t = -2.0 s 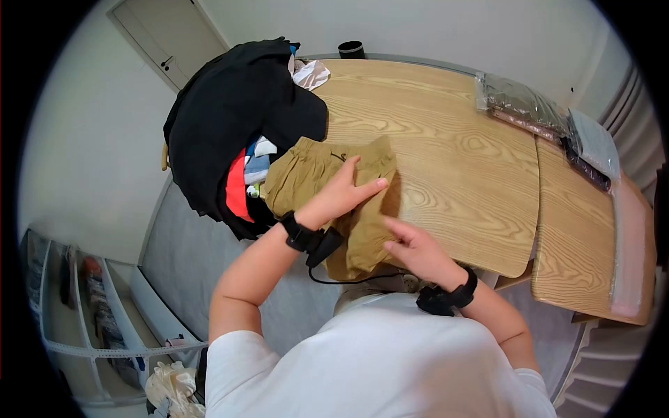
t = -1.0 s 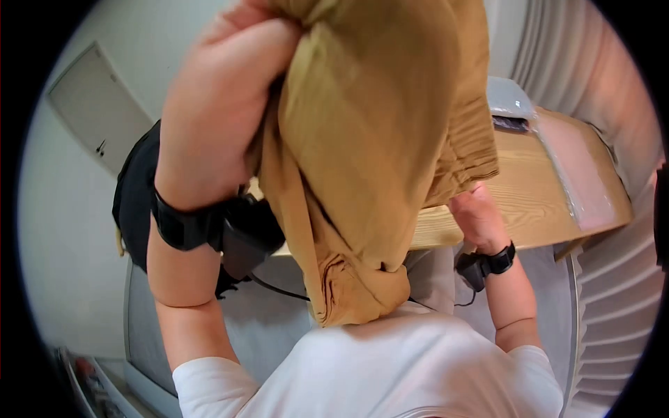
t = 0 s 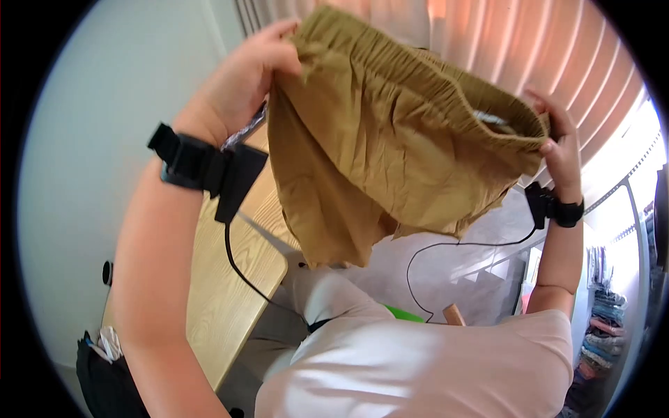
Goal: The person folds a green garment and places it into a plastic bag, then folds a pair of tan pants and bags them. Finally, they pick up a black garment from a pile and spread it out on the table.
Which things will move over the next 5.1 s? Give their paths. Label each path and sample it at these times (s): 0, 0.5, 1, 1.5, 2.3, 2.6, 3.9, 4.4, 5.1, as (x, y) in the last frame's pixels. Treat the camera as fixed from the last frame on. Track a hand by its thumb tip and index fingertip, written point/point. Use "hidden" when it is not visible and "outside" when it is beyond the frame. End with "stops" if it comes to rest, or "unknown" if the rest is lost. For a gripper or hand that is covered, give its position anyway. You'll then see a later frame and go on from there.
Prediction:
tan pants: (392, 141) (428, 174) (433, 188) (420, 198) (402, 194) (396, 208) (370, 164) (344, 189) (321, 195)
left hand: (308, 54)/(329, 30) (381, 110)/(378, 112) (391, 136)/(389, 130) (380, 139)/(378, 140) (407, 154)/(400, 157) (404, 173)/(398, 154) (334, 45)/(307, 11) (256, 59)/(226, 54) (87, 121)/(77, 119)
right hand: (540, 140)/(529, 92) (514, 151)/(512, 146) (496, 169)/(492, 160) (483, 153)/(476, 154) (401, 179)/(408, 154) (406, 183)/(405, 162) (405, 228)/(406, 207) (403, 244)/(402, 239) (416, 223)/(415, 218)

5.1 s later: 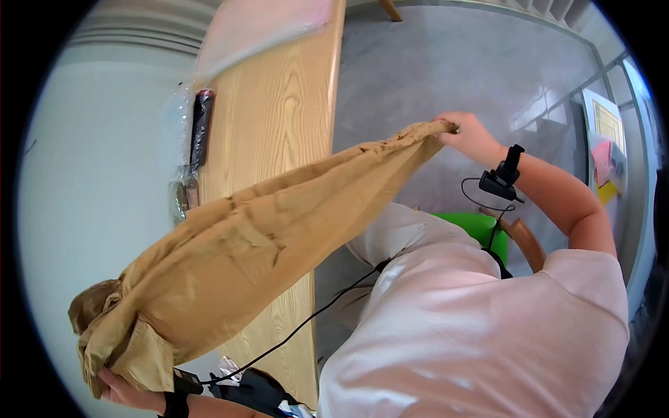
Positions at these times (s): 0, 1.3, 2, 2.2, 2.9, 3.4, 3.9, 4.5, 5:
tan pants: (256, 246) (285, 332) (282, 353) (285, 338) (288, 328) (275, 381) (275, 339) (279, 314) (281, 321)
left hand: (94, 363)/(89, 355) (304, 394)/(287, 394) (298, 368)/(270, 360) (307, 360)/(278, 350) (293, 394)/(297, 397) outside/(262, 415) (266, 376)/(258, 368) (290, 361)/(283, 359) (291, 366)/(293, 361)
right hand: (437, 134)/(433, 125) (363, 253)/(318, 267) (277, 337)/(248, 326) (272, 308)/(244, 287) (330, 364)/(303, 362) (327, 363)/(305, 359) (259, 335)/(268, 329) (275, 315)/(256, 295) (274, 311)/(258, 297)

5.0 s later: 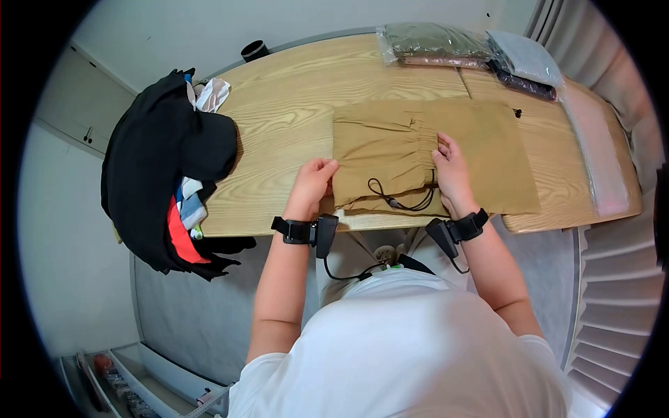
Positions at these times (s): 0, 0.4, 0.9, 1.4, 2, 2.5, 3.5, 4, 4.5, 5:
tan pants: (429, 157) (429, 156) (432, 156) (429, 155) (430, 156) (411, 164) (403, 160) (430, 161) (453, 148) (474, 157)
left hand: (337, 162)/(339, 163) (342, 173)/(347, 177) (322, 132)/(325, 133) (333, 125)/(334, 122) (329, 128)/(326, 140) (346, 204)/(339, 202) (327, 201)/(329, 207) (352, 158)/(359, 153) (367, 129)/(372, 113) (427, 138)/(422, 127)
right hand: (433, 148)/(436, 131) (429, 155)/(439, 133) (382, 205)/(367, 186) (383, 202)/(373, 186) (381, 213)/(378, 194) (329, 125)/(338, 116) (332, 110)/(337, 102) (376, 220)/(382, 173) (440, 186)/(436, 163) (493, 174)/(474, 162)

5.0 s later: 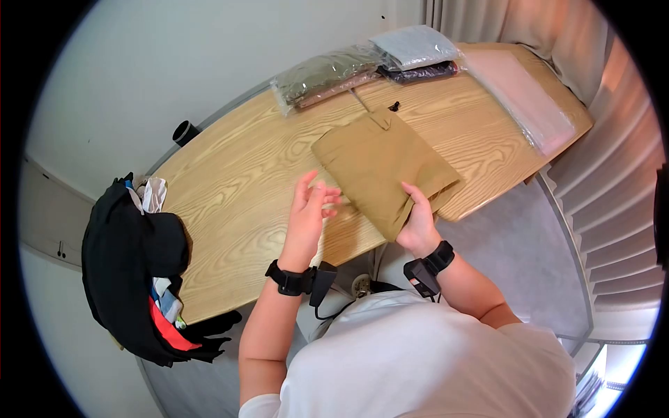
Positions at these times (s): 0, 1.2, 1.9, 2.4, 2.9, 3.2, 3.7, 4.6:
tan pants: (387, 170) (371, 156) (371, 156) (371, 156) (371, 156) (367, 161) (363, 169) (456, 137)
clear plastic bag: hidden (526, 91) (522, 88) (397, 117) (285, 201) (268, 215) (254, 228) (245, 206)
left hand: (320, 181)/(318, 170) (391, 211)/(389, 178) (391, 211)/(389, 179) (323, 179)/(323, 154) (252, 239)/(243, 216) (224, 250)/(210, 231) (254, 287)/(243, 261) (279, 249)/(266, 227)
right hand: (403, 181)/(384, 177) (533, 121)/(536, 119) (530, 91)/(527, 90) (370, 169)/(373, 179) (304, 220)/(296, 216) (376, 117)/(388, 106) (372, 132)/(373, 136) (490, 131)/(476, 125)

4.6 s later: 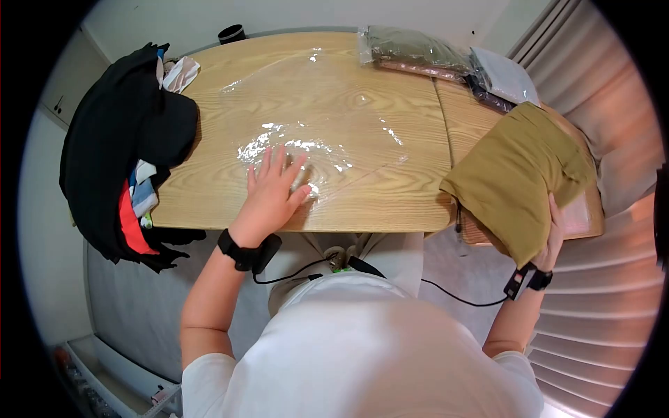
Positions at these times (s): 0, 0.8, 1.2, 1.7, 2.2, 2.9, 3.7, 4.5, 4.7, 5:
tan pants: (517, 178) (413, 206) (375, 213) (377, 184) (372, 171) (357, 173) (297, 149) (266, 131) (260, 110) (256, 131)
clear plastic bag: (311, 125) (292, 131) (292, 131) (292, 131) (288, 128) (283, 132) (247, 134) (236, 128) (236, 119) (244, 142)
left hand: (304, 188)/(300, 159) (293, 197)/(304, 158) (298, 195)/(309, 154) (293, 198)/(308, 161) (291, 199)/(300, 154) (284, 191)/(277, 201) (270, 218)/(265, 220) (325, 201)/(299, 174) (321, 203)/(299, 180) (315, 235)/(298, 207)
right hand: (547, 191)/(538, 179) (452, 221)/(447, 195) (416, 207)/(410, 188) (430, 188)/(415, 177) (400, 185)/(382, 179) (377, 198)/(373, 183) (315, 163)/(305, 158) (297, 136)/(289, 137) (285, 119)/(278, 122) (282, 136)/(281, 136)

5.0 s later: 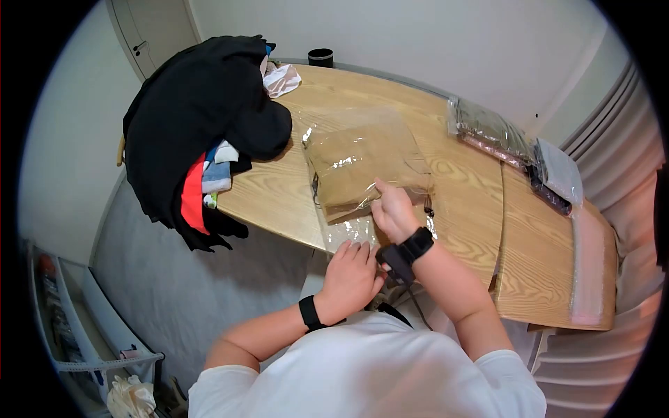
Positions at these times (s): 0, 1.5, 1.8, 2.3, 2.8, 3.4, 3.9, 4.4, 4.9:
tan pants: (366, 167) (356, 153) (356, 153) (356, 153) (356, 153) (374, 166) (436, 202) (436, 202) (451, 174)
clear plastic bag: (368, 176) (362, 181) (363, 182) (360, 183) (356, 189) (377, 203) (424, 236) (426, 234) (474, 162)
left hand: (382, 272)/(375, 244) (374, 279)/(380, 248) (374, 279)/(379, 250) (371, 283)/(377, 252) (342, 300)/(347, 284) (321, 209)/(311, 217) (345, 228)/(355, 218) (356, 250)/(376, 239) (393, 80)/(409, 89)
right hand: (375, 178)/(373, 177) (399, 185)/(405, 173) (401, 178)/(413, 166) (335, 200)/(331, 176) (357, 271)/(349, 259) (440, 214)/(444, 224) (490, 272)/(499, 249) (479, 273)/(474, 252) (570, 186)/(553, 174)

